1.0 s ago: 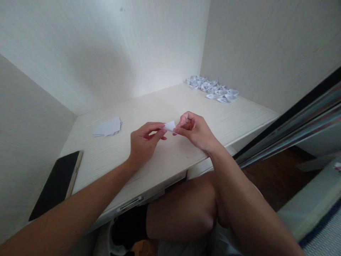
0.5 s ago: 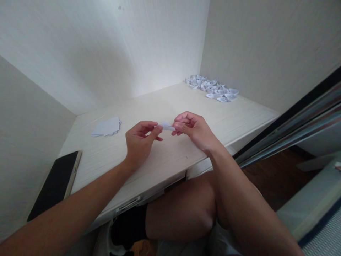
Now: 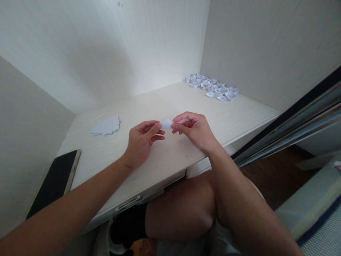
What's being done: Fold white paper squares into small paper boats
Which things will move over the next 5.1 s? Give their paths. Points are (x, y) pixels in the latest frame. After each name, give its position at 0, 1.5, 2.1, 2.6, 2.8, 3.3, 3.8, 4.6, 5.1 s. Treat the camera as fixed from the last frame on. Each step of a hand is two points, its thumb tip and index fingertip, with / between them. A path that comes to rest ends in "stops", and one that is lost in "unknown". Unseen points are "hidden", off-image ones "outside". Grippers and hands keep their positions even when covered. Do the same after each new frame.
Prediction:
small folded white paper: (166, 124) (162, 126) (159, 128) (156, 127) (155, 127) (164, 133) (166, 138) (164, 132) (163, 128)
left hand: (162, 124)/(159, 123) (158, 116)/(159, 126) (159, 117)/(157, 125) (153, 117)/(153, 124) (154, 118)/(153, 119) (160, 130)/(160, 125) (162, 137)/(164, 135) (164, 127)/(163, 130) (166, 126)/(160, 123)
right hand: (168, 126)/(173, 122) (163, 132)/(156, 123) (161, 132)/(153, 125) (158, 132)/(158, 130) (156, 133)/(162, 132) (168, 133)/(170, 133) (170, 135)/(168, 130) (161, 129)/(171, 129) (162, 125)/(164, 131)

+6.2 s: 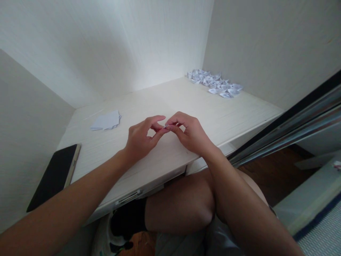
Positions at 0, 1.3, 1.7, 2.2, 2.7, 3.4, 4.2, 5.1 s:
small folded white paper: (165, 127) (165, 123) (164, 121) (164, 125) (163, 129) (163, 128) (164, 124) (157, 127)
left hand: (169, 129)/(164, 119) (166, 121)/(161, 123) (165, 120)/(159, 117) (166, 122)/(162, 119) (168, 128)/(164, 122) (164, 129)/(161, 120) (164, 124)/(161, 118) (154, 125)/(155, 118)
right hand: (167, 125)/(167, 129) (161, 127)/(167, 135) (162, 125)/(166, 132) (164, 120)/(167, 129) (166, 125)/(166, 132) (165, 123)/(167, 132) (163, 130)/(167, 134) (159, 128)/(166, 132)

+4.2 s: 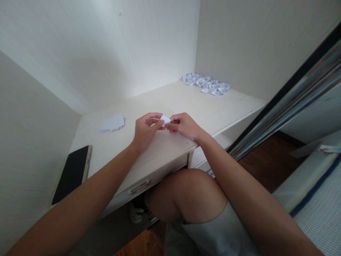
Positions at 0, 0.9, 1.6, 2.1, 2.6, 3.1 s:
small folded white paper: (165, 121) (159, 125) (160, 127) (159, 126) (161, 126) (162, 128)
left hand: (165, 121)/(162, 116) (157, 123)/(156, 117) (158, 125)/(158, 122) (155, 125)/(159, 127) (157, 128)/(163, 130) (159, 128)/(164, 132)
right hand: (165, 126)/(168, 129) (161, 126)/(168, 128) (162, 127)/(163, 125) (161, 125)/(162, 126) (164, 123)/(165, 128) (166, 126)/(167, 131)

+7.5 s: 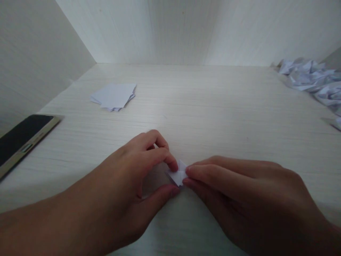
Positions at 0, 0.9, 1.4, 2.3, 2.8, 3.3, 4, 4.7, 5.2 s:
small folded white paper: (179, 174) (189, 166) (185, 172) (188, 172) (188, 175) (184, 171) (183, 167) (183, 173) (181, 175)
left hand: (174, 179)/(177, 175) (178, 170)/(188, 179) (180, 179)/(194, 168) (178, 177)/(203, 177) (179, 182)/(211, 176) (177, 175)/(204, 169) (181, 170)/(194, 168) (183, 174)/(192, 168) (182, 178)/(187, 164)

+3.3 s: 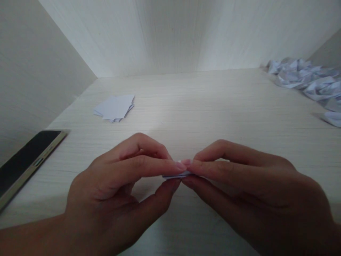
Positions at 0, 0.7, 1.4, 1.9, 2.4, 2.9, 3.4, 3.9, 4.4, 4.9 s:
small folded white paper: (180, 173) (180, 170) (181, 175) (179, 177) (177, 184) (176, 178) (180, 172) (187, 161) (185, 162) (180, 162)
left hand: (174, 178)/(195, 170) (178, 173)/(188, 170) (180, 176)/(187, 170) (180, 181)/(182, 167) (180, 186)/(184, 179) (181, 176)/(178, 173) (178, 161)/(181, 160) (186, 172)/(184, 158) (183, 172)/(181, 163) (174, 163)/(172, 153)
right hand: (187, 175)/(175, 183) (186, 173)/(180, 185) (186, 177)/(182, 195) (188, 180)/(189, 202) (188, 190)/(193, 210) (188, 182)/(195, 205) (187, 173)/(212, 195) (191, 174)/(192, 169) (191, 158)/(190, 161) (189, 164)/(188, 166)

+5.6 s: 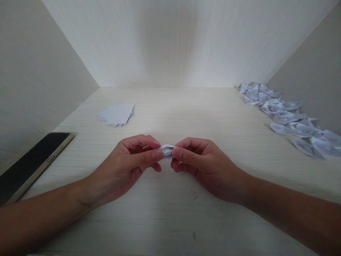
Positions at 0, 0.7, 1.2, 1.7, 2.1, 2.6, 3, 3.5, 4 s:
small folded white paper: (167, 151) (164, 147) (161, 145) (163, 147) (163, 145) (162, 146) (161, 144) (161, 152) (162, 151)
left hand: (167, 151)/(162, 146) (160, 147)/(159, 137) (160, 145)/(160, 137) (161, 145)/(160, 136) (159, 146)/(159, 135) (158, 148)/(159, 134) (157, 141)/(157, 134) (159, 151)/(156, 141) (162, 159)/(159, 146)
right hand: (169, 151)/(173, 155) (159, 146)/(169, 146) (161, 147)/(169, 148) (160, 148)/(169, 150) (158, 148)/(168, 152) (157, 148)/(169, 152) (152, 147)/(166, 154) (158, 149)/(163, 155) (163, 147)/(163, 153)

